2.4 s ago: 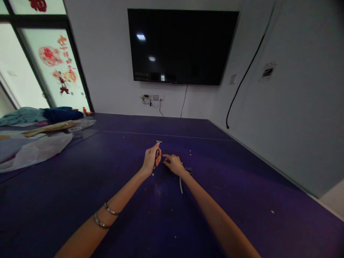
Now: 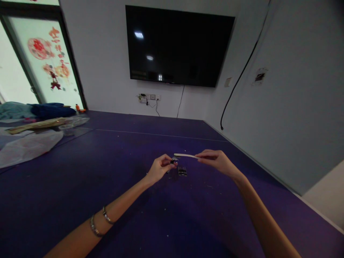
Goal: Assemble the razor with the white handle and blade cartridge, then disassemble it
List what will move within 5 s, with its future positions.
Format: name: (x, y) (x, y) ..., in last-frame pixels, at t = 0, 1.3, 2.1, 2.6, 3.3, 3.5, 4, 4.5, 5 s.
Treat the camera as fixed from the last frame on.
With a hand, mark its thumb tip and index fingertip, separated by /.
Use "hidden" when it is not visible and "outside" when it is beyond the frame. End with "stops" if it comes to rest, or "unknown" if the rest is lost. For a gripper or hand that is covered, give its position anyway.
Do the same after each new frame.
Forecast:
cream toothbrush: (189, 156) (186, 156) (185, 155) (186, 155) (184, 155) (183, 154) (184, 155) (184, 154) (182, 156)
right hand: (199, 160)/(195, 157) (194, 160)/(190, 158) stops

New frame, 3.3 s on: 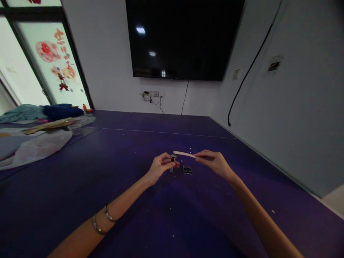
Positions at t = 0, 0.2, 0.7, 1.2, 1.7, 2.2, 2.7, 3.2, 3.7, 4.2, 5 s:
left hand: (176, 164)/(173, 160) (176, 163)/(172, 160) (177, 164)/(173, 162) (178, 164)/(175, 161) (177, 165)/(173, 162) (178, 167)/(174, 164) (177, 168)/(174, 164) (178, 168)/(175, 165) stops

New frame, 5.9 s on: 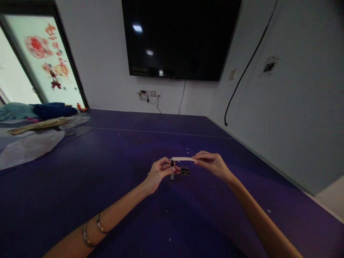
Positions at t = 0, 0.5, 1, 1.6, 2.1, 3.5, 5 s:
razor handle, white and black: (172, 169) (168, 165) (169, 160) (169, 158) (171, 158) (174, 160) (171, 159)
cream toothbrush: (188, 159) (194, 145) (193, 161) (185, 178) (188, 172) (186, 176) (188, 169)
left hand: (176, 168)/(173, 165) (173, 162)/(169, 163) (170, 154)/(176, 156) (172, 156)/(175, 157) (173, 158)/(176, 158) (176, 162)/(178, 160) (173, 158)/(176, 159)
right hand: (196, 162)/(193, 159) (197, 153)/(196, 149) (193, 167)/(191, 159) (187, 189)/(186, 176) (188, 188)/(188, 174) (186, 190)/(186, 177) (188, 185)/(188, 170)

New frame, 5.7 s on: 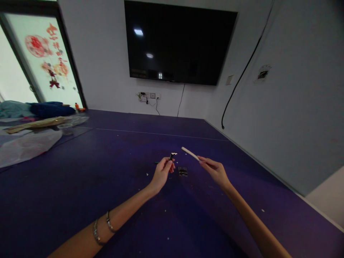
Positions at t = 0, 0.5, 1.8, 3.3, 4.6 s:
razor handle, white and black: (170, 162) (171, 163) (175, 173) (171, 163) (171, 164)
cream toothbrush: (195, 156) (191, 159) (190, 160) (179, 169) (179, 174)
left hand: (173, 160)/(175, 162) (174, 162)/(175, 162) (177, 165)/(180, 169) (176, 162)/(177, 163) (177, 164)/(177, 164)
right hand: (201, 163)/(197, 158) (199, 165)/(194, 160) (197, 165)/(193, 160) (181, 178)/(175, 183) (181, 182)/(174, 187)

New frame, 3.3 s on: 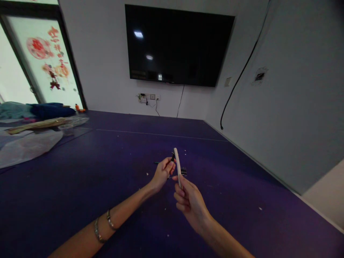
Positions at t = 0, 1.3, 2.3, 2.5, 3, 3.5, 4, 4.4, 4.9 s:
cream toothbrush: (178, 168) (179, 173) (176, 173) (176, 173) (177, 174) (180, 171) (189, 152) (187, 162) (187, 160)
right hand: (180, 177)/(175, 181) (180, 181)/(173, 186) (177, 181)/(171, 185) (177, 181)/(170, 186) (179, 182)/(171, 186) (181, 180)/(174, 183) (197, 157)/(191, 152) (196, 164)/(189, 161) (195, 164)/(188, 161)

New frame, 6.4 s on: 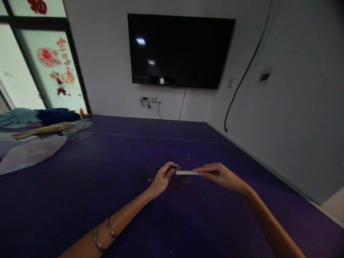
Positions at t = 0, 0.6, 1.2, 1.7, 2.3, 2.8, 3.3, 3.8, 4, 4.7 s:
razor handle, white and black: (173, 168) (174, 181) (175, 185) (175, 185) (175, 185) (175, 184) (175, 186) (175, 180) (173, 171) (164, 159)
cream toothbrush: (191, 173) (189, 164) (189, 168) (189, 167) (190, 168) (190, 167) (187, 168) (193, 163) (196, 157) (194, 184)
left hand: (175, 168)/(178, 170) (179, 171)/(178, 174) (178, 177)/(179, 178) (179, 177)/(180, 179) (178, 177)/(179, 178) (178, 177)/(178, 178) (180, 177)/(179, 179) (180, 172)/(178, 176) (179, 166)/(176, 169) (170, 156)/(170, 154)
right hand: (201, 172)/(193, 169) (196, 168)/(190, 163) (194, 170)/(189, 167) (194, 170)/(188, 167) (194, 171)/(188, 168) (195, 170)/(190, 167) (194, 170)/(188, 167) (198, 166)/(193, 163) (200, 163)/(197, 157) (192, 178)/(193, 182)

